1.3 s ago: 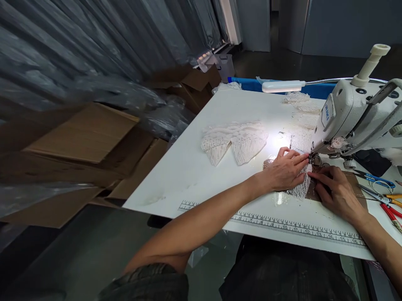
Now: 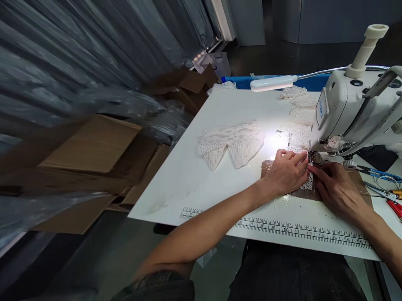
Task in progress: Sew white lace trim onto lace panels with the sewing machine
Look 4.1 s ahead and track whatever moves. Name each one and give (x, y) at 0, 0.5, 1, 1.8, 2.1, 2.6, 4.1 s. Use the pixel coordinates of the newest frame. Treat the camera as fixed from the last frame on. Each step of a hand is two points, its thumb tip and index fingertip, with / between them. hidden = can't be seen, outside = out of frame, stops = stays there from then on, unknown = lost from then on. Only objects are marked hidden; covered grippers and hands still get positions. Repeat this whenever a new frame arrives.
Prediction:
left hand: (308, 170)/(308, 162) (298, 154)/(299, 138) (307, 183)/(303, 179) (306, 180)/(306, 177) (306, 171)/(305, 173) (307, 179)/(306, 182) (304, 196)/(304, 187)
right hand: (318, 178)/(307, 167) (319, 179)/(308, 167) (326, 176)/(316, 166) (312, 179)/(309, 179) (317, 179)/(309, 170) (324, 181)/(313, 176) (320, 183)/(306, 174)

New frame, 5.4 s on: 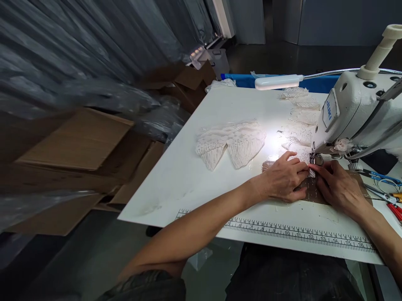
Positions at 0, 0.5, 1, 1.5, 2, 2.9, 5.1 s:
white lace panel: (301, 159) (301, 156) (300, 149) (301, 143) (302, 141) (302, 147) (302, 147)
white lace panel: (231, 140) (231, 140) (231, 140) (231, 140) (231, 140) (234, 140) (320, 191)
left hand: (307, 187)/(306, 177) (309, 184)/(306, 168) (310, 183)/(309, 164) (308, 180)/(311, 159) (305, 146)/(306, 138) (223, 128)/(219, 121) (296, 178)/(298, 168)
right hand: (319, 177)/(309, 166) (320, 178)/(309, 168) (327, 170)/(317, 170) (326, 169)/(323, 163) (322, 179)/(315, 160) unknown

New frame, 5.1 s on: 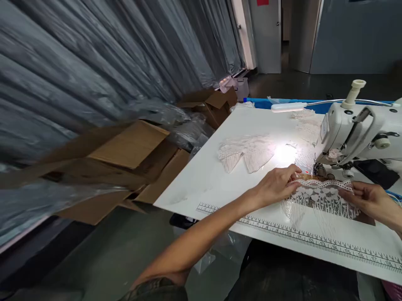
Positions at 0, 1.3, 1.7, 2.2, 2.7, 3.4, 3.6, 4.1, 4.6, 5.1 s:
white lace panel: (320, 197) (318, 190) (311, 193) (297, 192) (295, 190) (295, 193) (294, 193) stops
left hand: (299, 183)/(300, 174) (302, 199)/(313, 194) (308, 195)/(308, 184) (295, 186)/(296, 174) (295, 186)/(293, 173) (295, 189)/(294, 171) (294, 192)/(294, 170) (301, 182)/(295, 184) (306, 199)/(306, 171) (305, 188)/(304, 169)

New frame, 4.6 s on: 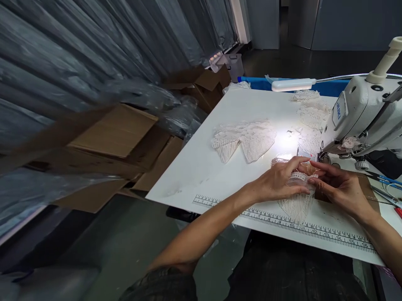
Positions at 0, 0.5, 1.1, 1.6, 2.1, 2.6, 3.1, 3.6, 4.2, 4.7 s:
white lace panel: (297, 190) (298, 189) (300, 190) (300, 191) (301, 184) (302, 186) (306, 186) (309, 182) stops
left hand: (311, 192)/(311, 162) (311, 181)/(309, 160) (312, 182)/(310, 158) (312, 173)/(310, 155) (313, 165)/(314, 155) (312, 173)/(309, 172) (314, 184)/(314, 169) (314, 182)/(314, 166) (301, 177)/(313, 166) (304, 178)/(314, 165)
right hand: (310, 180)/(305, 163) (311, 179)/(309, 160) (313, 178)/(310, 161) (322, 174)/(314, 162) (321, 197)/(307, 186) (321, 196)/(308, 187) (328, 189)/(315, 184) (328, 189)/(313, 184) (330, 182)/(318, 174) (329, 194)/(313, 188)

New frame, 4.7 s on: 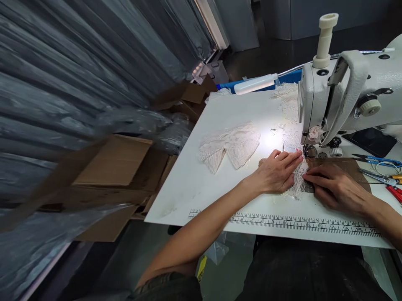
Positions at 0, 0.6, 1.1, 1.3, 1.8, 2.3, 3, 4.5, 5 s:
left hand: (292, 173)/(301, 158) (293, 173)/(301, 158) (293, 174)/(302, 159) (293, 174)/(302, 159) (292, 177)/(302, 158) (293, 175)/(301, 159) (302, 174)/(301, 158) stops
right hand: (315, 185)/(300, 181) (317, 181)/(301, 176) (318, 177)/(303, 174) (317, 176)/(305, 176) (317, 179)/(303, 175) (316, 184)/(301, 184) (316, 185)/(302, 184) (314, 176)/(299, 166) (313, 177)/(300, 169)

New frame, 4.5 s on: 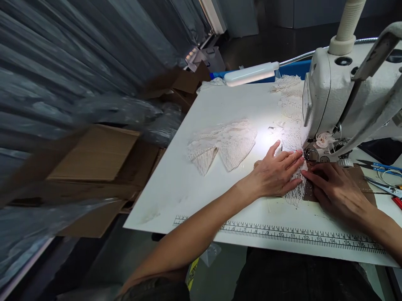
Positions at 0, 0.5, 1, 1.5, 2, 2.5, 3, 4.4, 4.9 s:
left hand: (302, 180)/(303, 162) (301, 181)/(303, 163) (302, 178)/(303, 162) (302, 179)/(304, 160) (302, 178)/(305, 160) (302, 179)/(302, 167) (301, 176)/(303, 165) (295, 182)/(300, 174) (296, 176)/(292, 179)

